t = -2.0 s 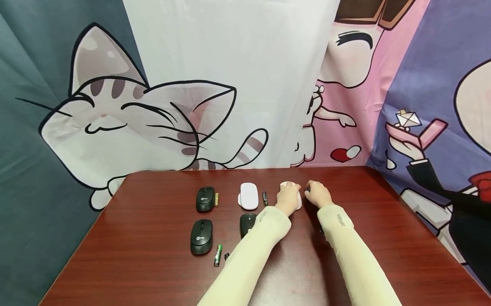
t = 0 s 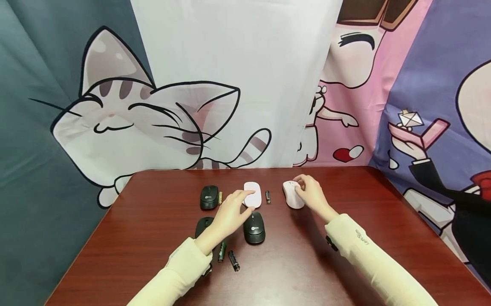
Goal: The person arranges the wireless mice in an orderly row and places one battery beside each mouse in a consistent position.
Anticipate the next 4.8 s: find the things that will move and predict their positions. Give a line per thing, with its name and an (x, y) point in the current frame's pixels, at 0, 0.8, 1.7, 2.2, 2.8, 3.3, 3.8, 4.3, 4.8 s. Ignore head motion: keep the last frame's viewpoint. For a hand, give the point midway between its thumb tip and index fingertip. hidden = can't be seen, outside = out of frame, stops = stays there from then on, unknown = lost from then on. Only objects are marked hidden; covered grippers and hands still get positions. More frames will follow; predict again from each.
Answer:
black battery: (233, 260) (233, 260) (232, 259) (233, 261) (232, 257) (227, 247) (224, 232) (221, 227) (219, 227)
left hand: (254, 200) (229, 217) (209, 229) (210, 229) (210, 229) (210, 228) (210, 228) (211, 230) (212, 232)
right hand: (295, 184) (263, 209) (229, 264) (229, 268) (227, 266) (224, 253) (219, 237) stops

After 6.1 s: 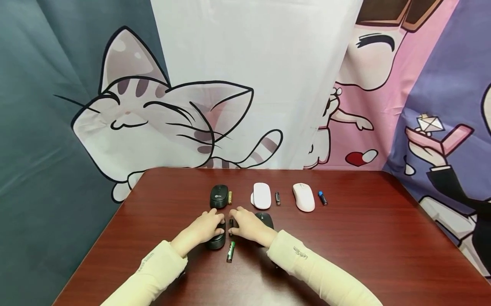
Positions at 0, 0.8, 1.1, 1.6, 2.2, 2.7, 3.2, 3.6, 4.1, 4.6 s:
green battery: (231, 251) (231, 251) (231, 251) hidden hidden hidden hidden hidden hidden (281, 213)
left hand: (222, 230) (223, 227) (221, 227) (215, 233) (215, 235) (217, 235) (221, 235) (231, 233) (257, 221) (273, 220)
right hand: (228, 227) (232, 227) (230, 236) (226, 265) (226, 265) (228, 261) (234, 252) (246, 235) (263, 223) (278, 215)

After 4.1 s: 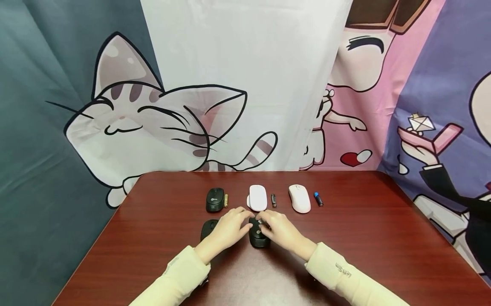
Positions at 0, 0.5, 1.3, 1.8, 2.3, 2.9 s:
green battery: hidden (277, 215) (277, 226) (273, 222) (272, 225) (273, 227)
left hand: (252, 223) (268, 222) (268, 227) stops
right hand: (258, 225) (274, 217) (274, 223) stops

